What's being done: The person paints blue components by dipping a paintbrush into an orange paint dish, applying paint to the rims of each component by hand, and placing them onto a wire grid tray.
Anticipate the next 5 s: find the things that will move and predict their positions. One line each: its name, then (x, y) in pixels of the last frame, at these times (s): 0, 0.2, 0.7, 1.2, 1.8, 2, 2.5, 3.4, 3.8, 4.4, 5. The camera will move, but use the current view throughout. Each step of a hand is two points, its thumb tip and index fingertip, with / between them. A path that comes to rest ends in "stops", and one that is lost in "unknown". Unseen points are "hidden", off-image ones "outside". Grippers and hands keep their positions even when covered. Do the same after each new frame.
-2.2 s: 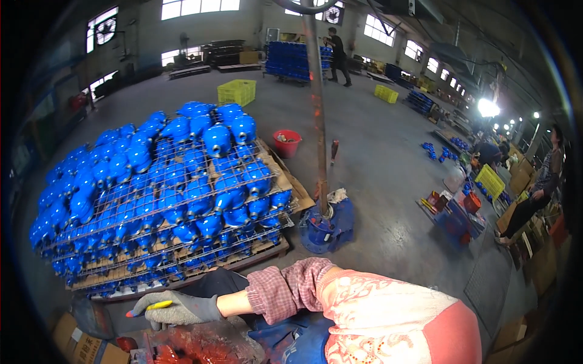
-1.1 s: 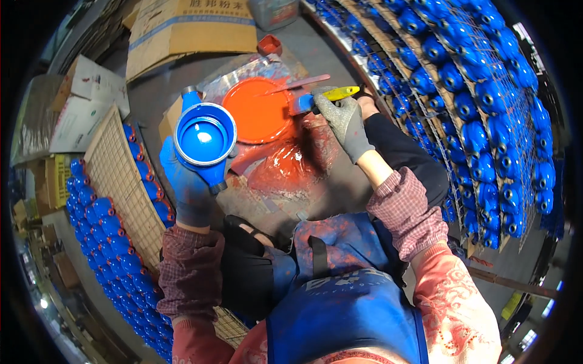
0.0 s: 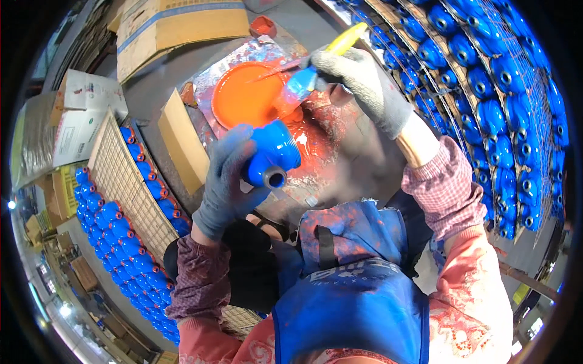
yellow-handled paintbrush: (319, 66) (318, 72) (316, 89) (306, 130) (324, 105) (306, 73) (300, 84) (312, 149) (306, 78) (278, 104) (323, 112)
blue metal meter housing: (270, 153) (281, 156) (245, 140) (237, 149) (212, 145) (252, 156) (274, 166) (227, 157) (225, 157) (256, 169) (252, 174)
left hand: (266, 176)/(250, 138) (276, 180)/(271, 145) (262, 161)/(230, 124) (232, 154)/(243, 139) (215, 149)/(219, 121) (255, 177)/(221, 141) (264, 182)/(273, 165) (254, 181)/(232, 152) (237, 163)/(222, 143) (263, 180)/(252, 149) (214, 167)/(245, 147)
right hand: (320, 59)/(317, 75) (312, 71)/(314, 84) (305, 97)/(297, 91) (298, 139)/(284, 126) (324, 118)/(312, 104) (301, 68)/(301, 78) (295, 93)/(292, 95) (316, 158)/(296, 143) (296, 83)/(293, 78) (273, 119)/(275, 116) (328, 117)/(318, 107)

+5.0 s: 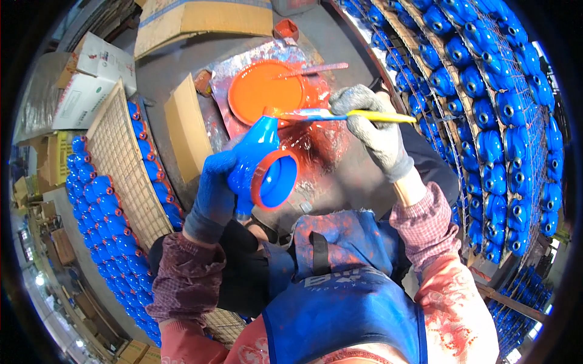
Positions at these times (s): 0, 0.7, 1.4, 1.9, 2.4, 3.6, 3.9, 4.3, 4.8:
yellow-handled paintbrush: (341, 116) (363, 85) (287, 116) (332, 122) (318, 116) (378, 174) (396, 202) (363, 149) (247, 178)
blue metal meter housing: (261, 167) (254, 163) (278, 176) (272, 177) (231, 160) (270, 170) (269, 178) (269, 188) (172, 145)
left hand: (226, 152)/(256, 140) (210, 148)/(250, 125) (285, 186)/(280, 157) (258, 156)/(268, 142) (216, 140)/(253, 127) (270, 160)/(283, 147) (235, 169)/(261, 144) (274, 196)/(245, 155) (154, 151)/(161, 125)
right hand: (346, 121)/(337, 111) (373, 87)/(360, 75) (281, 127)/(284, 122) (332, 124)/(324, 116) (330, 126)/(321, 110) (375, 188)/(373, 172) (389, 206)/(390, 189) (356, 150)/(346, 146) (250, 182)/(235, 173)

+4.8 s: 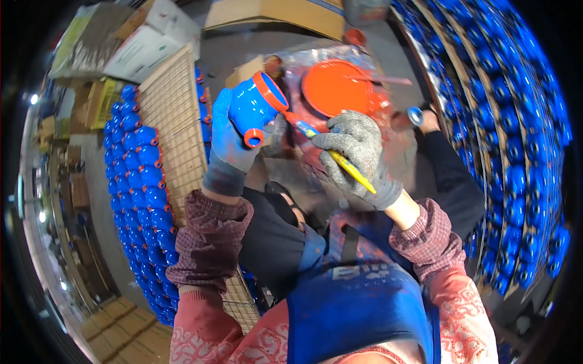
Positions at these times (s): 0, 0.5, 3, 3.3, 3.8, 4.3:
yellow-handled paintbrush: (326, 148) (209, 96) (518, 135) (460, 111) (456, 167) (443, 159)
blue metal meter housing: (255, 106) (186, 96) (493, 113) hidden hidden hidden
left hand: (240, 104)/(244, 87) (166, 98)/(180, 87) (487, 120)/(505, 109) (379, 107)/(383, 84) (341, 117)/(336, 94) (338, 113)/(329, 92)
right hand: (326, 153)/(319, 140) (212, 98)/(206, 88) (517, 129)/(520, 118) (417, 144)/(428, 121) (431, 190)/(436, 165) (417, 184)/(429, 156)

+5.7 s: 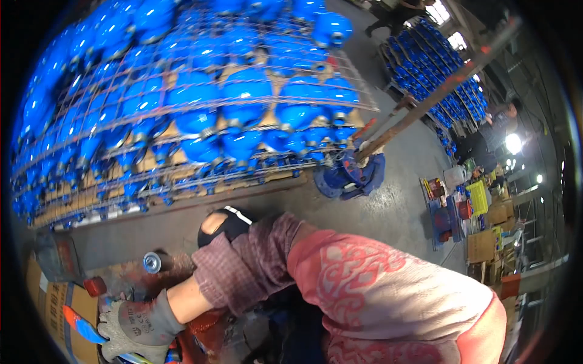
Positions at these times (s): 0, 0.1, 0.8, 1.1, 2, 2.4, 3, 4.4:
yellow-handled paintbrush: (102, 340) (105, 346) outside outside (143, 328) (142, 324) (128, 352) (149, 349)
left hand: (164, 333)/(163, 330) (172, 331)/(173, 328) (211, 346)/(207, 336) outside unknown
right hand: outside/(113, 351) outside/(117, 361) outside outside (139, 333)/(140, 324) (138, 329)/(139, 320) (125, 359)/(133, 352) (152, 348)/(146, 349)

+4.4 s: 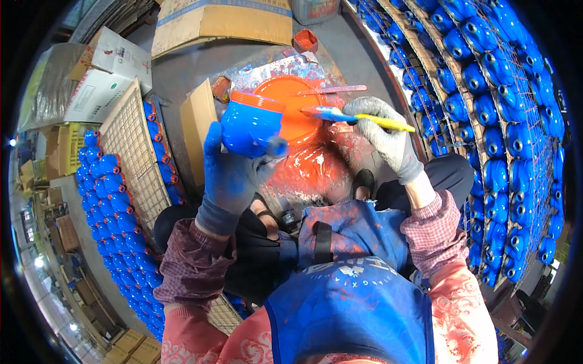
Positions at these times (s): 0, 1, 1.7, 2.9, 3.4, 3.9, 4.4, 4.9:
yellow-handled paintbrush: (353, 118) (363, 148) (317, 113) (380, 112) (352, 91) (343, 121) (343, 114) (366, 116)
blue metal meter housing: (252, 126) (277, 136) (288, 167) (281, 186) (289, 169) (290, 170) (243, 144) (231, 174)
left hand: (253, 141)/(262, 121) (286, 161)/(268, 122) (285, 181)/(286, 147) (242, 157)/(298, 153) (287, 158)/(295, 141) (293, 175)/(291, 144) (234, 133)/(271, 118) (230, 148)/(277, 147)
right hand: (358, 124)/(349, 113) (360, 148)/(353, 138) (308, 119)/(314, 120) (396, 114)/(376, 99) (348, 89)/(341, 89) (338, 123)/(334, 119) (354, 120)/(345, 107) (393, 129)/(375, 104)

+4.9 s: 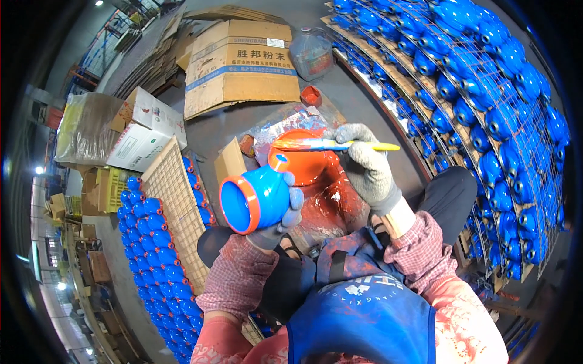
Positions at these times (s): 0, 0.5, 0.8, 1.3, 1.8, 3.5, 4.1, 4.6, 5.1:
yellow-handled paintbrush: (335, 146) (351, 138) (306, 121) (283, 143) (302, 132) (390, 127) (349, 149) (346, 148) (336, 149)
blue metal meter housing: (255, 197) (263, 182) (196, 168) (156, 185) hidden hidden hidden hidden hidden
blue metal meter housing: hidden hidden hidden hidden hidden (310, 146) (268, 168) (256, 157) (246, 153)
left hand: (254, 181)/(284, 178) (245, 174)/(279, 163) (173, 173)/(188, 157) (157, 180)/(147, 182) (153, 187)/(150, 187) (309, 140)/(318, 121) (242, 159)/(258, 147) (272, 172)/(260, 159) (264, 166)/(249, 151)
right hand: (355, 150)/(342, 136) (367, 133)/(353, 126) (315, 120)/(304, 110) (287, 148)/(285, 141) (297, 144)/(305, 131) (390, 132)/(382, 120) (348, 147)/(347, 146) (344, 146)/(343, 147) (330, 151)/(333, 152)

